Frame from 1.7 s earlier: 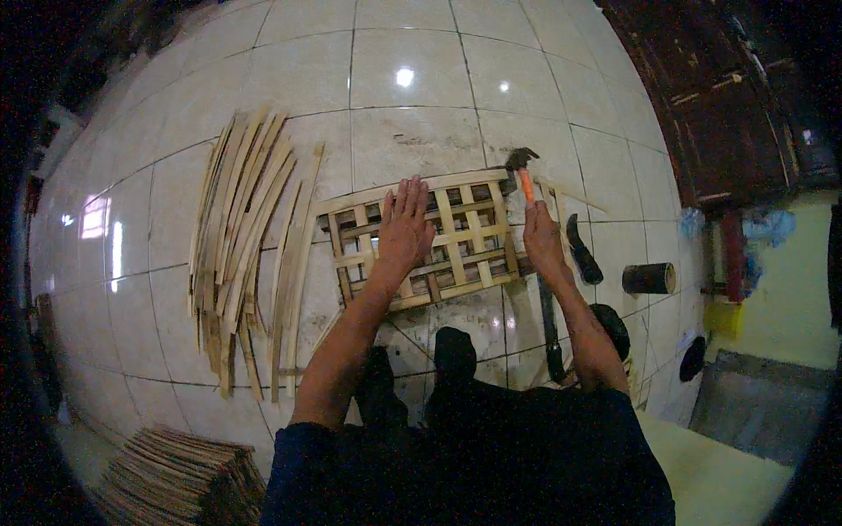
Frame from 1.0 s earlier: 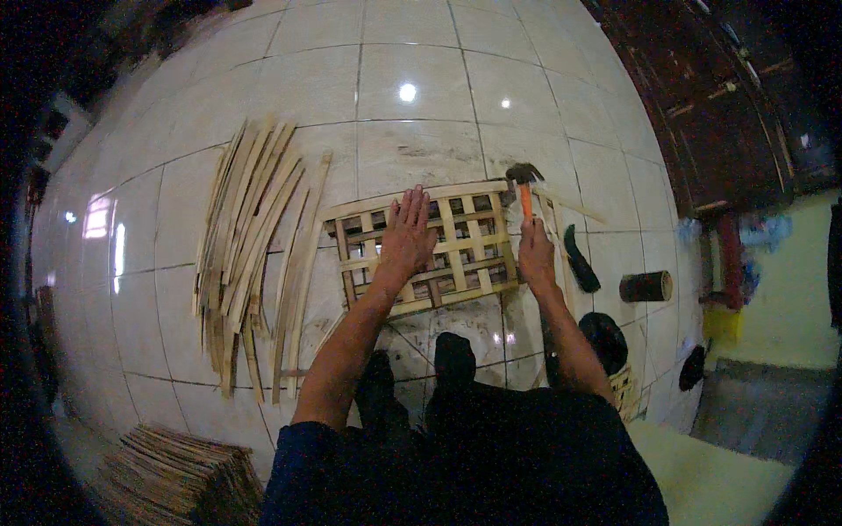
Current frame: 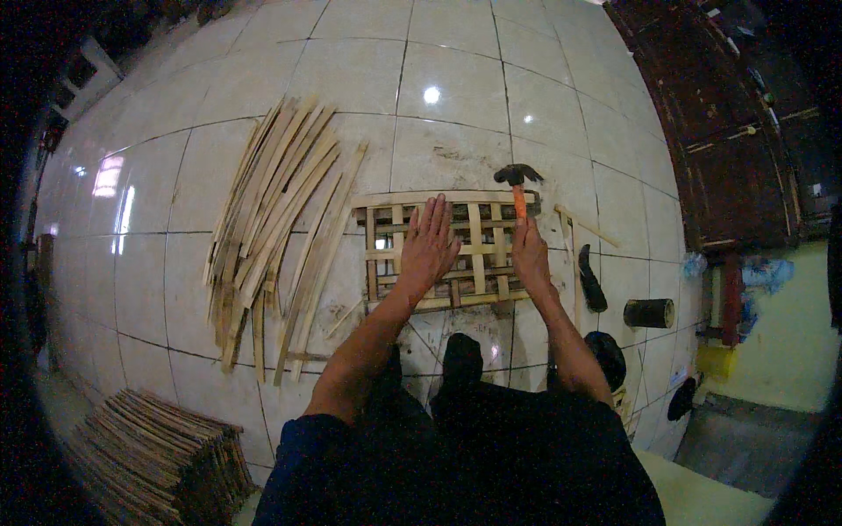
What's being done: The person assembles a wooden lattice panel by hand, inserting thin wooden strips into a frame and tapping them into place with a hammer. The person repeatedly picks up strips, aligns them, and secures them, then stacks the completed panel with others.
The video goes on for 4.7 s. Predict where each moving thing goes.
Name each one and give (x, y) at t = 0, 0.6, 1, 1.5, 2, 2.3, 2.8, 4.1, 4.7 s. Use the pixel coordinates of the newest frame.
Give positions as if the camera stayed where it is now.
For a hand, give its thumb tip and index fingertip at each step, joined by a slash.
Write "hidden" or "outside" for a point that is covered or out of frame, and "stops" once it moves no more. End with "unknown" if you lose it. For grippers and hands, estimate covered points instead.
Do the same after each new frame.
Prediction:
claw hammer with orange handle: (520, 197) (425, 199) (451, 213) (457, 220) (399, 205) (400, 175) (417, 209) hidden hidden
woven wooden lattice panel: (447, 250) (451, 252) (451, 250) (454, 249) (462, 251) (457, 251) (462, 253) (600, 172) (466, 237)
dark wooden support block: (454, 288) (454, 288) (454, 288) (454, 288) (454, 288) (454, 288) (454, 288) (464, 291) (438, 292)
left hand: (457, 242)/(447, 204) (444, 256)/(429, 220) (447, 255)/(433, 219) (388, 247)/(388, 248) (400, 249)/(394, 251) (400, 250)/(396, 253) (395, 249)/(388, 257) (440, 291)/(436, 257) (378, 279)/(364, 255)
right hand: (514, 227)/(518, 221) (438, 224)/(449, 222) (461, 233)/(468, 235) (472, 244)/(480, 244) (423, 224)/(434, 219) (421, 205)/(432, 207) (427, 229)/(434, 235) (545, 247)/(554, 233) (495, 276)/(478, 256)

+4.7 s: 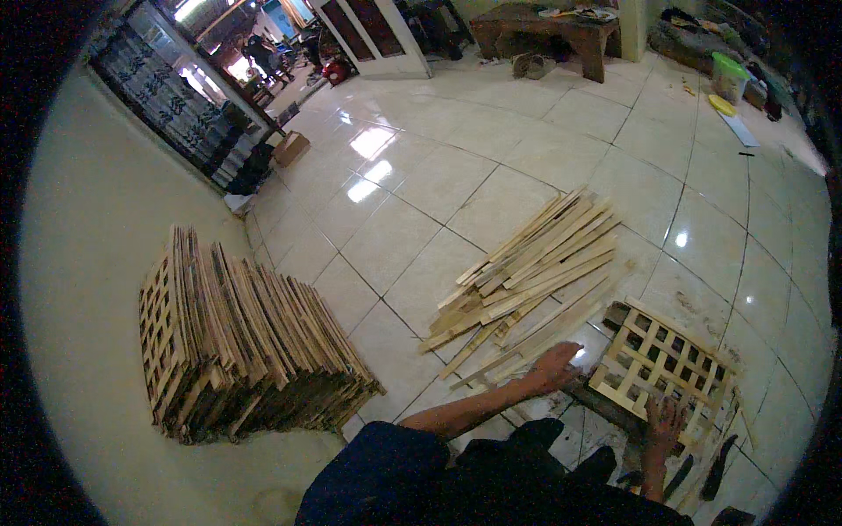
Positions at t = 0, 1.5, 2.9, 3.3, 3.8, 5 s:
woven wooden lattice panel: (662, 375) (641, 373) (648, 381) stops
thin wooden strip: hidden (540, 330) (532, 336) (559, 341) (596, 358) (562, 331)
left hand: (578, 371)/(581, 347) (564, 365)/(565, 351) (537, 337)/(533, 329) (541, 344)/(548, 336) (571, 365)/(581, 354) (528, 314)/(527, 310)
right hand: (662, 418)/(661, 394) (685, 422)/(690, 420) (695, 442)/(700, 440) (684, 432)/(690, 425) (639, 393)/(646, 386) outside

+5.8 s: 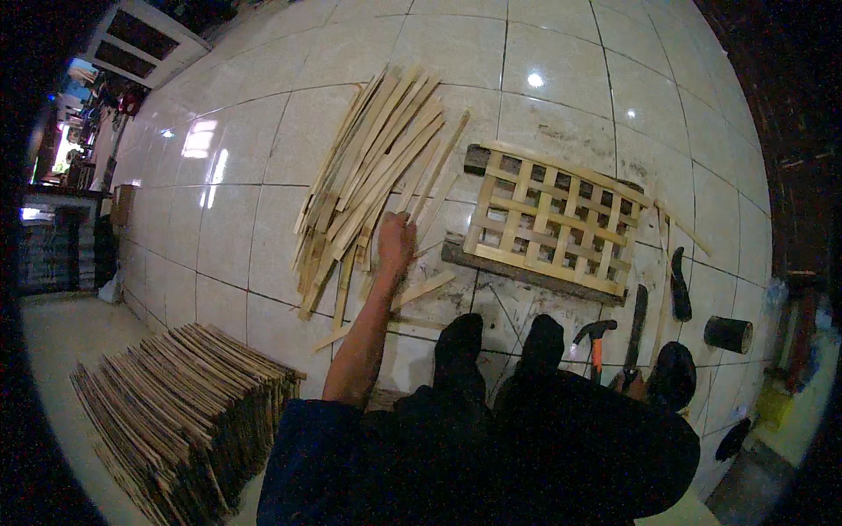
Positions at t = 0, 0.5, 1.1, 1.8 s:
long thin wooden strip: (414, 213) (500, 241) (505, 314) (490, 328)
narrow wooden strip: (400, 204) (400, 204) (400, 204) (395, 221)
left hand: (413, 221)/(404, 220) (448, 263)/(438, 271) (456, 284)/(446, 276) (384, 235)/(385, 235)
right hand: (631, 369)/(645, 363) (605, 271)/(612, 256) (597, 304)/(592, 306) (573, 316)/(571, 321)

